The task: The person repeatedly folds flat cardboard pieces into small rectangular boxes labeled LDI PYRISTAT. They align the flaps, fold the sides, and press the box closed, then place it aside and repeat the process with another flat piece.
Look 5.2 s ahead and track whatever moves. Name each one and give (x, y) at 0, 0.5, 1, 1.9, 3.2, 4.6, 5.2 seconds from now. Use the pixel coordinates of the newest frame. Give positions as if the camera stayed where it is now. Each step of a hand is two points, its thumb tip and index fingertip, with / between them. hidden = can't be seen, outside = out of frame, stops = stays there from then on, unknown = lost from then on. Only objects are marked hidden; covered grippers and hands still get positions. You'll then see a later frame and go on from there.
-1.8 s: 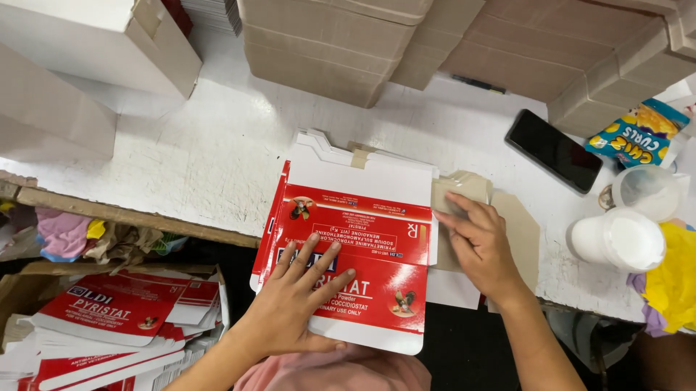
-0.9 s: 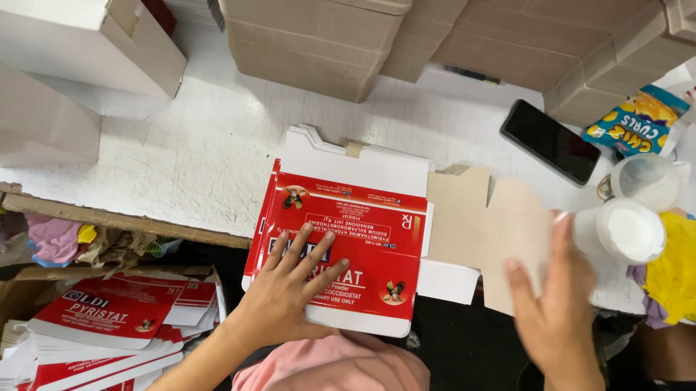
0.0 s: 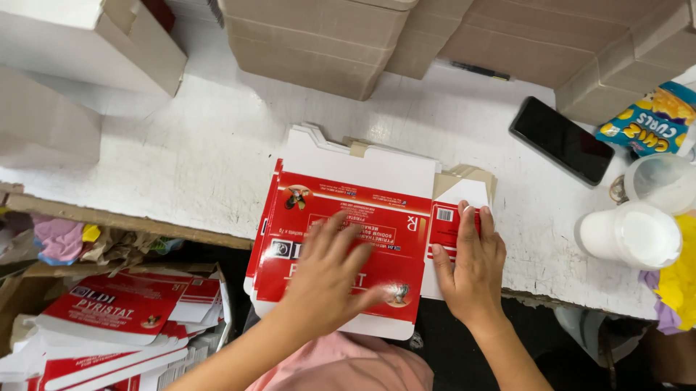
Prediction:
red and white PYRISTAT carton: (364, 239) (367, 237) (370, 238) (372, 236) (368, 239) (365, 239) (392, 304)
red and white PYRISTAT carton: hidden hidden hidden hidden hidden outside (339, 226)
left hand: (391, 300)/(375, 242) (421, 257)/(418, 233) (345, 236)/(317, 181) (349, 235)/(308, 180) (435, 248)/(428, 195) (434, 256)/(435, 214) (410, 239)/(416, 223)
right hand: (434, 248)/(470, 207) (444, 245)/(470, 207) (441, 244)/(452, 199) (459, 231)/(490, 197) (448, 237)/(472, 197) outside (444, 269)/(465, 215)

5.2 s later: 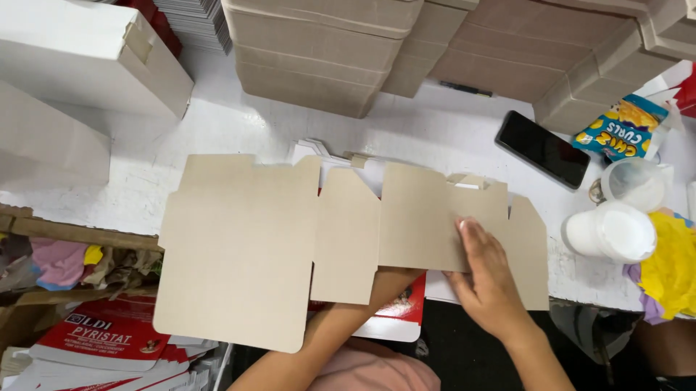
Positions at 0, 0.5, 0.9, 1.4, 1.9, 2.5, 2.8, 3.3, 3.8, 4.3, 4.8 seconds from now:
red and white PYRISTAT carton: (400, 306) (369, 286) hidden hidden hidden hidden hidden hidden hidden hidden hidden
red and white PYRISTAT carton: (348, 234) (345, 226) (372, 246) (374, 245) (372, 243) (376, 245) (375, 246) (372, 251) (368, 256) (372, 253) (366, 247)
left hand: (414, 244)/(419, 229) (351, 248)/(350, 237) (346, 252)/(334, 195) (348, 262)/(337, 214) (352, 304)/(357, 257) (363, 348)/(370, 278) (364, 348)/(366, 280) (364, 352)/(365, 280) (367, 356)/(365, 282) (368, 354)/(367, 280) (360, 345)/(365, 278)
right hand: (447, 271)/(465, 219) (422, 260)/(440, 211) (460, 243)/(472, 198) (436, 249)/(462, 200) (594, 254)/(644, 238) (585, 252)/(627, 239) (587, 256)/(632, 242) (473, 247)/(465, 232) (447, 234)/(440, 221) (459, 289)/(447, 270) (477, 263)/(494, 219)

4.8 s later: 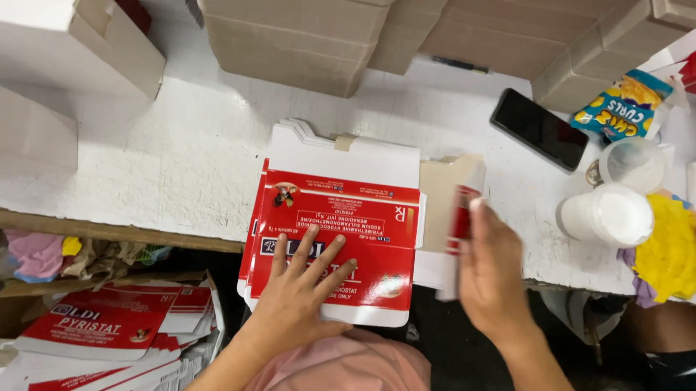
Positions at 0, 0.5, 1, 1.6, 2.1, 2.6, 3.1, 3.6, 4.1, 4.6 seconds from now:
red and white PYRISTAT carton: (353, 230) (357, 229) (350, 225) (353, 226) (352, 228) (388, 289) (320, 281) (354, 271) hidden hidden
red and white PYRISTAT carton: hidden hidden hidden hidden outside (340, 220) (331, 208) (315, 207) (361, 225) (361, 227)
left hand: (348, 329)/(352, 262) (351, 332)/(352, 261) (427, 246)/(426, 204) (426, 245)/(424, 202) (424, 241)/(423, 201) (414, 238)/(413, 222) (414, 244)/(408, 229) (310, 245)/(304, 202) (344, 245)/(344, 207) (352, 240)/(344, 200)
right hand: (467, 245)/(485, 199) (432, 244)/(457, 204) (438, 238)/(469, 188) outside outside (452, 257)/(461, 189) (416, 232)/(433, 176) (412, 223)/(433, 173) (425, 220)/(448, 167) (426, 218)/(446, 170)

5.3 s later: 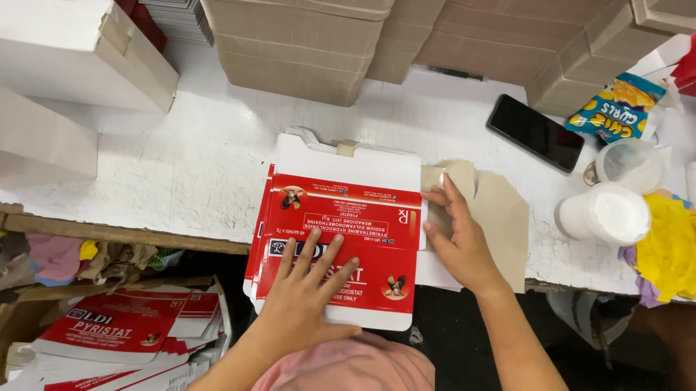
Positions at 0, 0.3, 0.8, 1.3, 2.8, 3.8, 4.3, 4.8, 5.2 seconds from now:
red and white PYRISTAT carton: (361, 236) (359, 235) (361, 238) (359, 241) (356, 236) (356, 236) (357, 236) (359, 237) (311, 291)
red and white PYRISTAT carton: hidden hidden hidden hidden hidden hidden outside (320, 64) (295, 212)
left hand: (361, 331)/(355, 259) (359, 330)/(354, 260) (359, 332)/(353, 261) (361, 338)/(351, 265) (358, 329)/(352, 263) (429, 253)/(430, 213) (431, 254)/(433, 213) (431, 251)/(432, 211) (414, 253)/(421, 241)
right hand: (425, 225)/(444, 175) (432, 222)/(445, 175) (442, 220)/(451, 174) (444, 223)/(427, 210) (435, 247)/(458, 205) (479, 101)/(504, 48) outside unknown

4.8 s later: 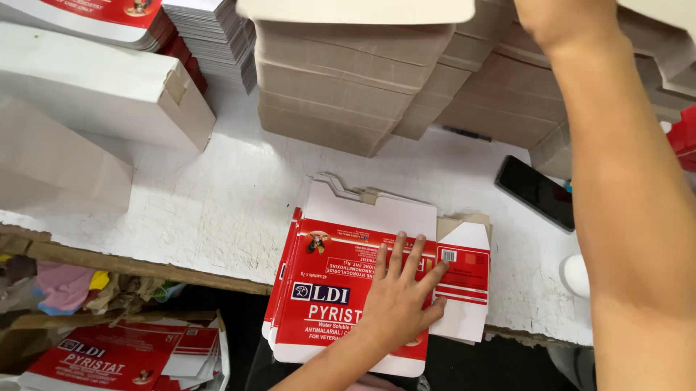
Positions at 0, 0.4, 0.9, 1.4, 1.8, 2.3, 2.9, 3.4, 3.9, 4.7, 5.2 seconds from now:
red and white PYRISTAT carton: (375, 282) (322, 333) (339, 334) (371, 327) hidden hidden hidden hidden hidden hidden hidden
red and white PYRISTAT carton: (360, 131) (334, 259) (336, 256) (335, 251) (375, 282) stops
left hand: (442, 299)/(444, 262) (424, 300)/(429, 288) (433, 301)/(426, 280) (336, 283)/(335, 266) (335, 303)/(330, 258) (342, 304)/(337, 262) (358, 378)/(373, 300) (362, 381)/(371, 303) (363, 381)/(370, 300) (364, 378)/(359, 299) (359, 348)/(361, 300)

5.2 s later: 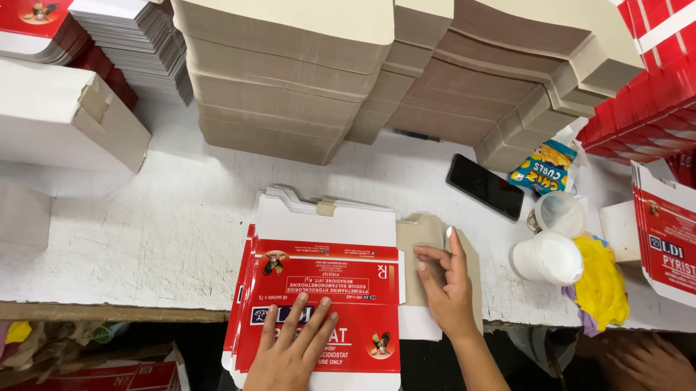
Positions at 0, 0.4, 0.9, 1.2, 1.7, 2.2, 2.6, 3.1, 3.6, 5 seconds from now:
left hand: (335, 363)/(332, 314) outside/(329, 315) (330, 389)/(330, 312) outside/(331, 314) outside/(331, 315) outside/(331, 315) outside/(331, 316) outside/(331, 314) outside/(332, 313) (404, 300)/(400, 260)
right hand: (420, 266)/(450, 228) (421, 267)/(455, 227) (448, 264)/(453, 234) (421, 274)/(409, 253) (418, 272)/(404, 255) (423, 315)/(405, 297) (483, 294)/(512, 257) (413, 292)/(433, 253) (409, 285)/(428, 248) unknown

